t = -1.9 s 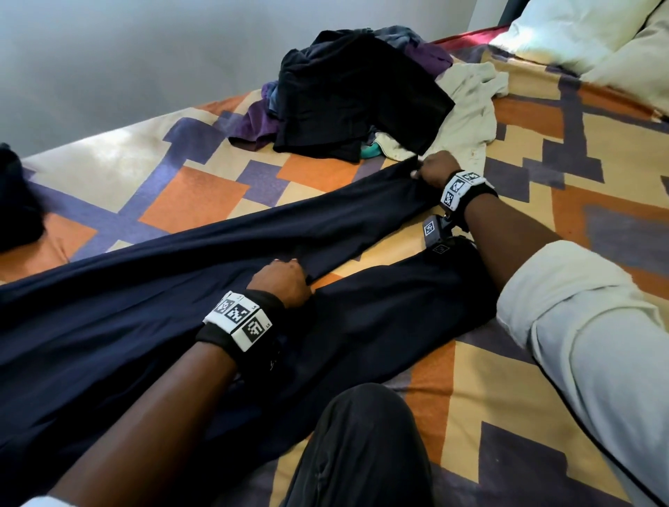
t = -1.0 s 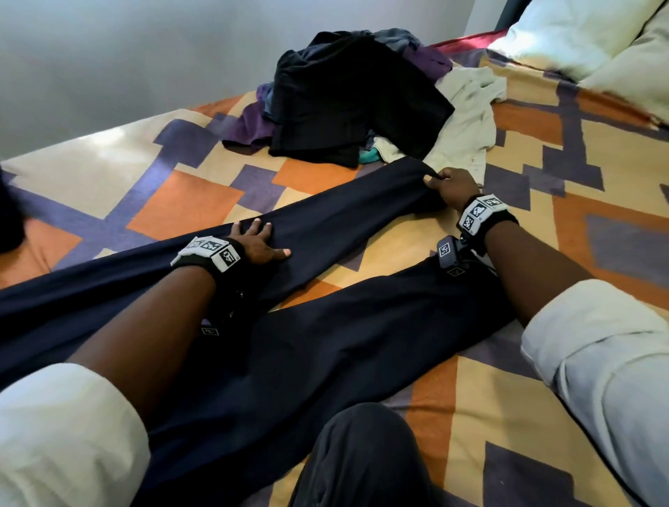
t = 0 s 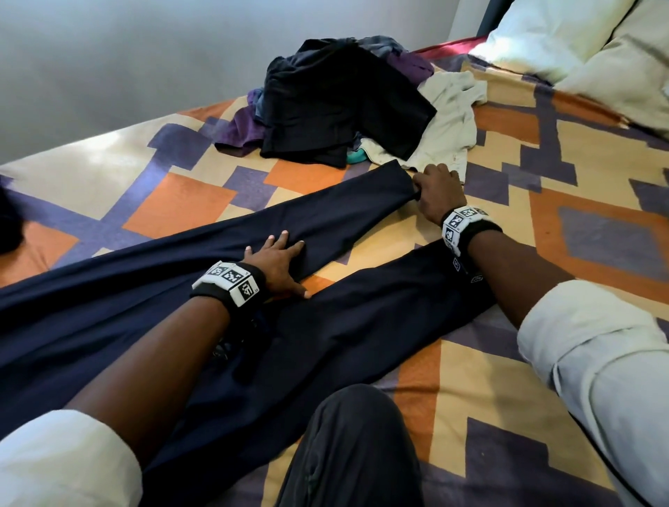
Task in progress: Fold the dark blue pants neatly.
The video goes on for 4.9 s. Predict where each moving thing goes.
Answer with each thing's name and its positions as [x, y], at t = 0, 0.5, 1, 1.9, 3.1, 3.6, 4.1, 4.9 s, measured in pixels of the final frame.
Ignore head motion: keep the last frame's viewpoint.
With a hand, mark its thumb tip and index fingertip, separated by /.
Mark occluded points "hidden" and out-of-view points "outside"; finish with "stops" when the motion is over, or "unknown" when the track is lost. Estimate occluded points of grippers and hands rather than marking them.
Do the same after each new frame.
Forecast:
dark blue pants: [157, 303] [154, 322] [167, 368] [121, 418] [79, 475] [90, 436] [85, 446] [72, 458]
left hand: [309, 296]/[301, 240] [309, 297]/[294, 237] [17, 385]/[16, 363] outside outside outside/[208, 504] outside outside
right hand: [425, 194]/[420, 188] [408, 218]/[396, 208] [239, 269]/[238, 265] outside [121, 482]/[122, 493] [418, 379]/[411, 367] [435, 343]/[424, 319] [480, 335]/[490, 334]

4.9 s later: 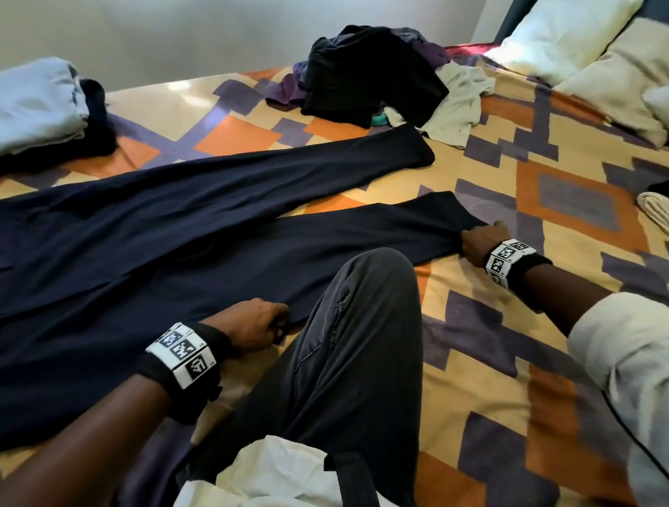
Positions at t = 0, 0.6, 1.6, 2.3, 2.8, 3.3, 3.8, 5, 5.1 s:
dark blue pants: [178, 261] [157, 252] [218, 233] [201, 247] [191, 203] [221, 183] [244, 190] [242, 200] [241, 201]
left hand: [277, 330]/[281, 332] [266, 241]/[260, 228] [101, 359]/[111, 319] [19, 400]/[46, 372] outside [0, 229]/[4, 231] outside outside outside
right hand: [462, 243]/[470, 245] [418, 207]/[422, 210] [172, 306]/[182, 300] [196, 329]/[196, 328] [216, 143]/[201, 134] [160, 221]/[167, 221] [205, 224]/[206, 227] [196, 186]/[199, 190] [182, 188]/[189, 192]

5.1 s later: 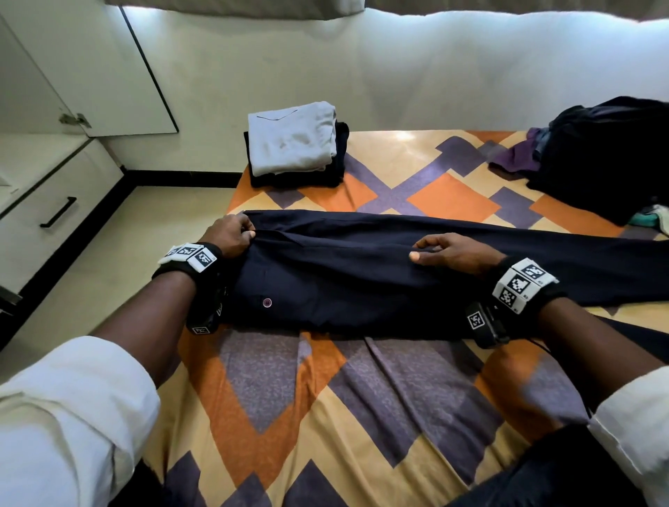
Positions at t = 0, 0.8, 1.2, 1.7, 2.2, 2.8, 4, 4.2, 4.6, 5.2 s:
dark blue pants: [460, 284] [444, 255] [445, 242] [411, 267] [408, 251] [400, 255] [436, 263] [439, 267] [437, 271] [455, 273]
left hand: [250, 232]/[251, 235] [254, 238]/[254, 239] [252, 235]/[248, 239] [255, 231]/[243, 236] [264, 193]/[239, 207] [241, 206]/[225, 212] [229, 267]/[224, 283] [235, 275]/[219, 282] [227, 278]/[211, 283] [265, 264]/[255, 253]
right hand: [411, 255]/[412, 258] [365, 276]/[372, 272] [378, 247]/[380, 249] [391, 233]/[401, 242] [392, 192]/[403, 208] [397, 205]/[404, 202] [374, 299]/[375, 299] [379, 288]/[389, 291] [372, 314]/[381, 319] [421, 288]/[432, 287]

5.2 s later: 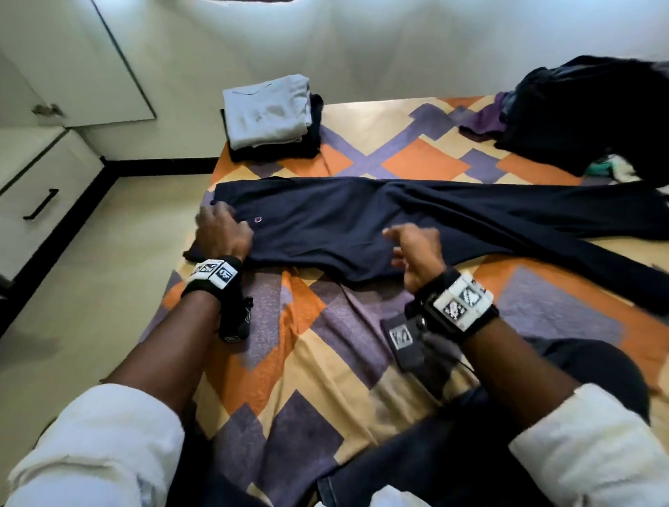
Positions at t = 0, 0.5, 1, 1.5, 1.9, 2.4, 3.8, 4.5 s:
dark blue pants: [413, 216] [379, 221] [414, 220] [416, 213] [414, 215] [414, 216] [398, 218] [424, 230]
left hand: [241, 227]/[231, 218] [455, 236]/[449, 235] [466, 254]/[480, 222] [472, 258]/[483, 223] [474, 260]/[486, 222] [475, 242]/[477, 210] [494, 221]/[486, 226] [499, 180]/[495, 177]
right hand: [384, 233]/[394, 231] [572, 279]/[587, 254] [658, 242]/[668, 248] outside [658, 229]/[656, 252] outside [646, 205]/[653, 219] [645, 180]/[666, 178]

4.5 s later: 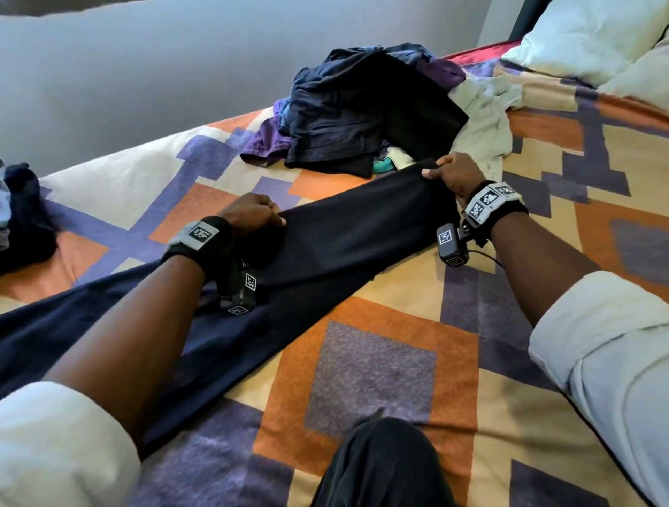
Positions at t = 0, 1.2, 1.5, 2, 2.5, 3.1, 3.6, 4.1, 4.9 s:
dark blue pants: [214, 319] [190, 301] [198, 301] [201, 303] [198, 299] [199, 286] [212, 275] [206, 278] [47, 418]
left hand: [282, 223]/[278, 220] [341, 296]/[336, 254] [332, 278]/[336, 276] [339, 282]/[325, 248] [344, 291]/[333, 244] [355, 240]/[342, 229] [386, 248]/[377, 206] [384, 256]/[367, 219] outside
right hand: [421, 174]/[435, 170] [443, 194]/[468, 194] [443, 210]/[451, 209] [413, 188]/[434, 181] [430, 202]/[443, 209] [402, 213]/[409, 201] [395, 219]/[395, 199] [426, 217]/[457, 211] outside

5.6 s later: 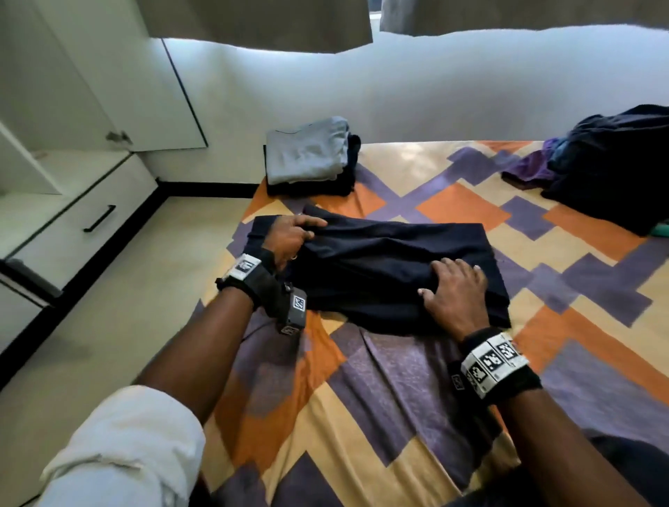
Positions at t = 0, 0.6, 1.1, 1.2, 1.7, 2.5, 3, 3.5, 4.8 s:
dark blue pants: [382, 267] [356, 265] [353, 268] [359, 267] [351, 269] [347, 269] [352, 269] [349, 271] [343, 266]
left hand: [310, 240]/[324, 224] [243, 260]/[258, 244] [241, 259]/[235, 241] [260, 258]/[257, 234] [298, 297]/[308, 281] [284, 271]/[274, 275] [254, 235]/[254, 221] [258, 219]/[260, 220] [257, 248]/[246, 256]
right hand: [421, 289]/[435, 264] [416, 311]/[403, 286] [429, 306]/[422, 306] [426, 312]/[422, 313] [438, 310]/[437, 300] [456, 305]/[451, 306] [308, 310]/[304, 304] [249, 286]/[256, 296] [359, 282]/[376, 293]

